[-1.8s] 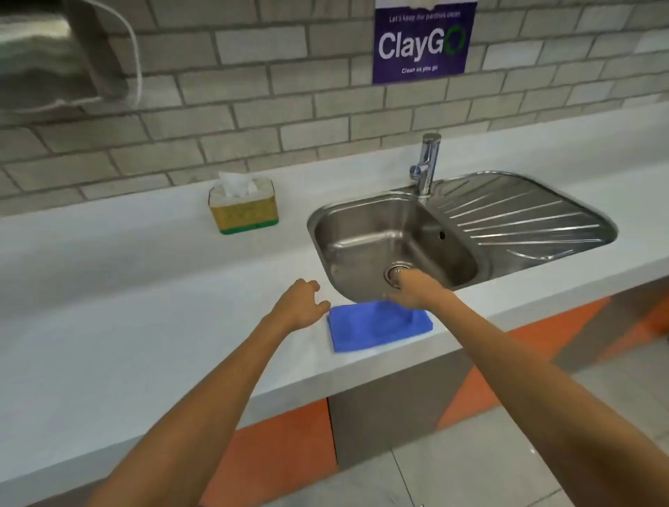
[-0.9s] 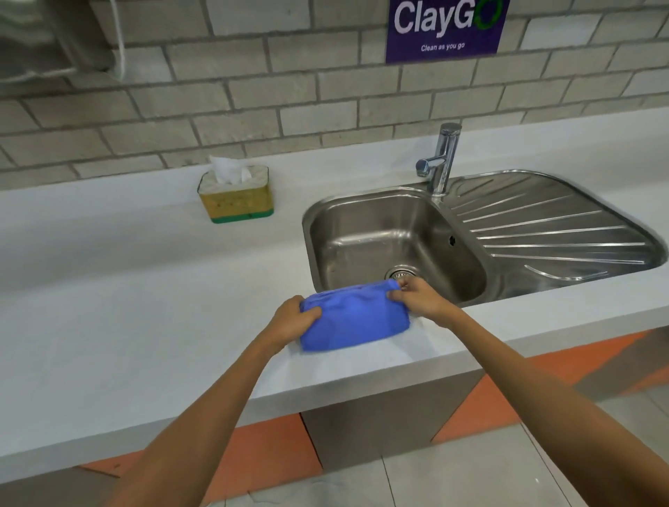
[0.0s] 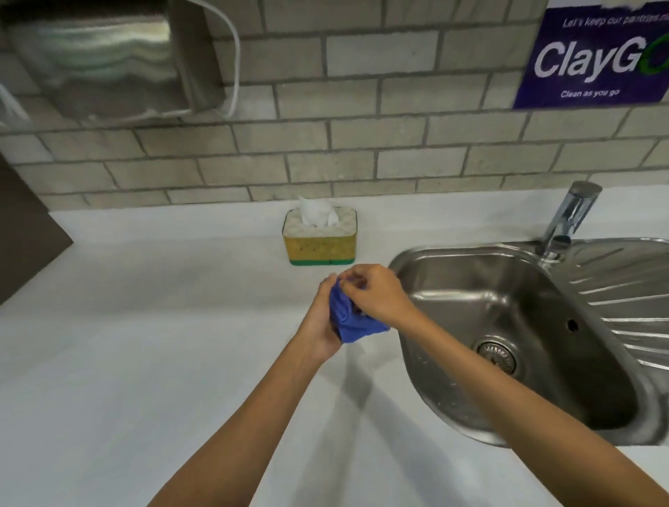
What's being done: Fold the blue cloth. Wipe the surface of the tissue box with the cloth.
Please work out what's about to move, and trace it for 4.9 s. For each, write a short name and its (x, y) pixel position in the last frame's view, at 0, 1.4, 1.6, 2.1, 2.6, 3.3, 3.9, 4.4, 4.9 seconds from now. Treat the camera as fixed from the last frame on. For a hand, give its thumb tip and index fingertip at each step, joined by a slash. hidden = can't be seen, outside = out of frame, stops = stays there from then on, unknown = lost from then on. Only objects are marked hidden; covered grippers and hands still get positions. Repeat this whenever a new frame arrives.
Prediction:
blue cloth: (353, 318) (270, 250) (264, 273) (253, 324) (250, 318) (247, 283) (276, 265) (284, 258) (309, 269)
yellow and green tissue box: (320, 236) (317, 246) (316, 265) (316, 304) (315, 303) (315, 284) (315, 276) (314, 275) (307, 273)
left hand: (337, 277)/(363, 282) (269, 252)/(271, 248) (264, 273)/(263, 269) (252, 318)/(250, 309) (250, 310)/(247, 300) (249, 280)/(247, 278) (295, 264)/(269, 258) (297, 254)/(272, 245) (326, 274)/(303, 256)
right hand: (341, 281)/(337, 280) (340, 262)/(348, 237) (343, 282)/(351, 251) (347, 334)/(368, 265) (346, 322)/(357, 264) (336, 266)/(337, 264) (332, 253)/(335, 261) (330, 252)/(333, 261) (325, 248)/(331, 263)

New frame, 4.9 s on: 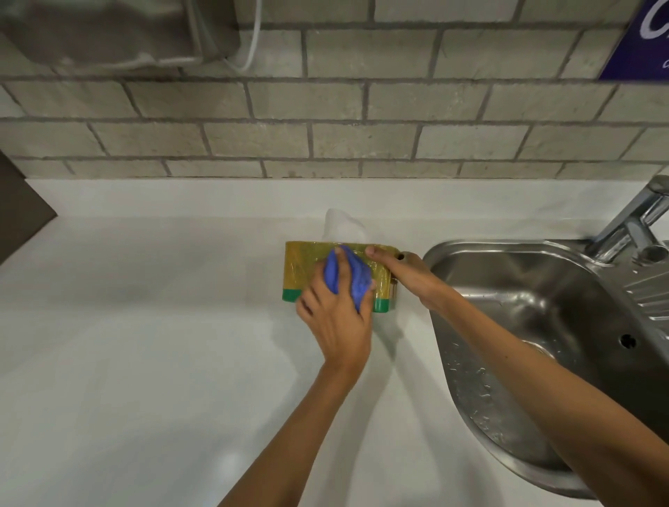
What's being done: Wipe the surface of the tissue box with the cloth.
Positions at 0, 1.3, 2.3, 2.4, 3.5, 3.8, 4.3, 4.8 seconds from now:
blue cloth: (348, 276) (308, 266) (373, 302) (367, 315) (288, 318) (265, 355) (311, 373) (289, 327)
yellow and green tissue box: (340, 276) (351, 283) (348, 285) (353, 284) (344, 307) (335, 317) (337, 312) (357, 314)
left hand: (367, 281)/(337, 256) (329, 259)/(294, 249) (399, 331)/(368, 276) (385, 336)/(362, 284) (293, 295)/(292, 307) (247, 320)/(273, 332) (314, 351)/(309, 364) (292, 296)/(296, 306)
right hand: (364, 247)/(367, 264) (368, 259)/(371, 268) (367, 263)/(380, 280) (370, 272)/(385, 267) (373, 363)/(377, 322) (402, 310)/(395, 309) (383, 241)/(371, 261) (424, 301)/(405, 307)

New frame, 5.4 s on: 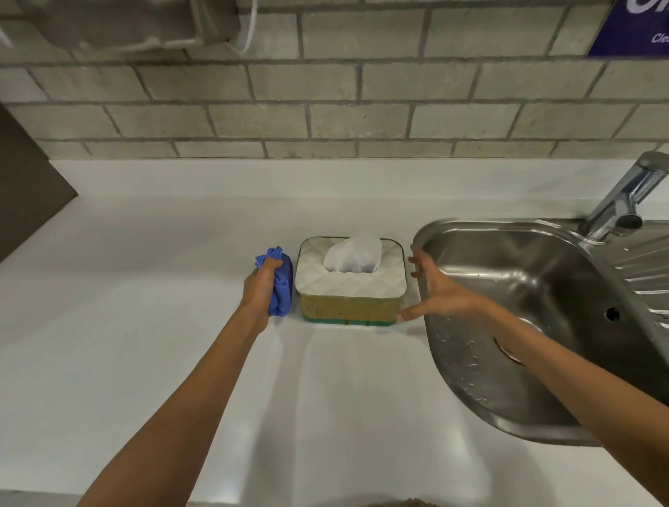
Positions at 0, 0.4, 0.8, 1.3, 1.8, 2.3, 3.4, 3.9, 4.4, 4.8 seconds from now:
blue cloth: (278, 281) (280, 302) (285, 260) (296, 248) (360, 262) (354, 256) (348, 248) (348, 242) (298, 255) (327, 301)
yellow and green tissue box: (350, 280) (346, 279) (346, 267) (351, 258) (346, 259) (343, 257) (347, 261) (346, 260) (345, 261) (352, 264)
left hand: (280, 262)/(285, 274) (282, 275)/(294, 281) (282, 234)/(293, 248) (294, 230)/(304, 245) (379, 268)/(358, 250) (376, 258)/(355, 241) (366, 247)/(344, 226) (362, 251)/(344, 223) (309, 250)/(289, 232) (321, 275)/(331, 286)
right hand: (395, 321)/(408, 248) (383, 305)/(378, 241) (374, 243)/(368, 251) (383, 232)/(377, 254) (382, 233)/(370, 270) (371, 235)/(371, 260) (373, 239)/(376, 255) (376, 237)/(381, 258) (365, 243)/(376, 255) (360, 261)/(399, 239)

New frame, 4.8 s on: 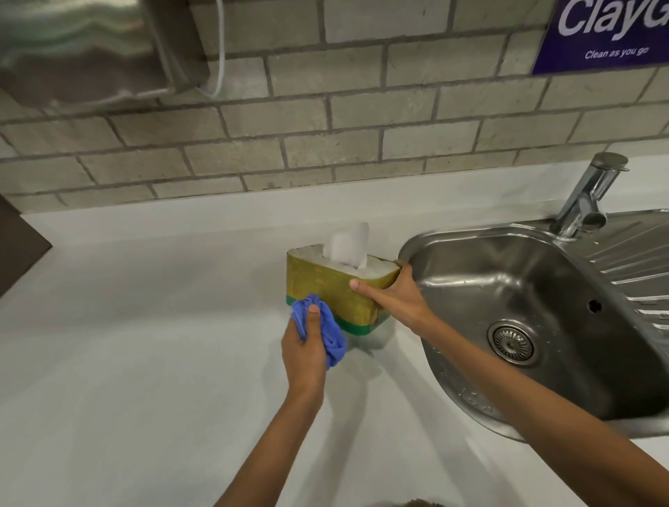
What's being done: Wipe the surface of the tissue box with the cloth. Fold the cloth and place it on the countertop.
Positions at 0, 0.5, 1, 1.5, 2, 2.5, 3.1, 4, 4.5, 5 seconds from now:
blue cloth: (321, 329) (305, 315) (301, 321) (276, 350) (275, 355) (256, 320) (311, 373) (485, 419) (499, 456) (499, 456)
yellow and green tissue box: (342, 289) (337, 286) (339, 291) (321, 300) (316, 301) (317, 292) stops
left hand: (312, 303)/(323, 313) (299, 290)/(307, 301) (293, 298)/(304, 310) (257, 328)/(274, 336) (260, 328)/(276, 337) (243, 295)/(259, 301) (288, 349)/(322, 350) (456, 437)/(448, 414) (437, 431)/(409, 401) (293, 347)/(278, 339)
right hand: (349, 285)/(385, 257) (378, 278)/(381, 269) (372, 310)/(379, 296) (353, 345)/(362, 317) (373, 278)/(363, 258) (369, 294)/(369, 276) (285, 429)/(295, 367) (590, 438)/(601, 451) (594, 437)/(590, 419) (414, 285)/(407, 287)

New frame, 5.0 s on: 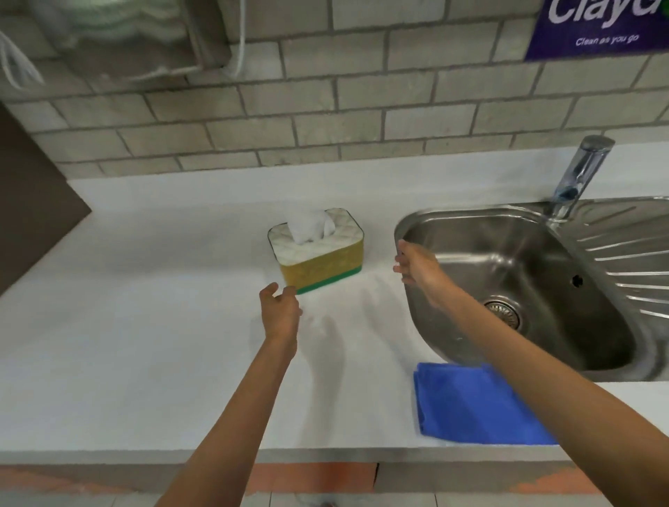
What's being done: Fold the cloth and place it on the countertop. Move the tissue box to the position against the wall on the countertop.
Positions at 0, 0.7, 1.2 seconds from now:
yellow and green tissue box: (317, 251) (311, 233) (310, 199)
left hand: (290, 287)/(279, 283) (275, 232)/(279, 236) (274, 191)/(282, 198)
right hand: (396, 240)/(392, 246) (346, 223)/(349, 225) (338, 196)/(344, 197)

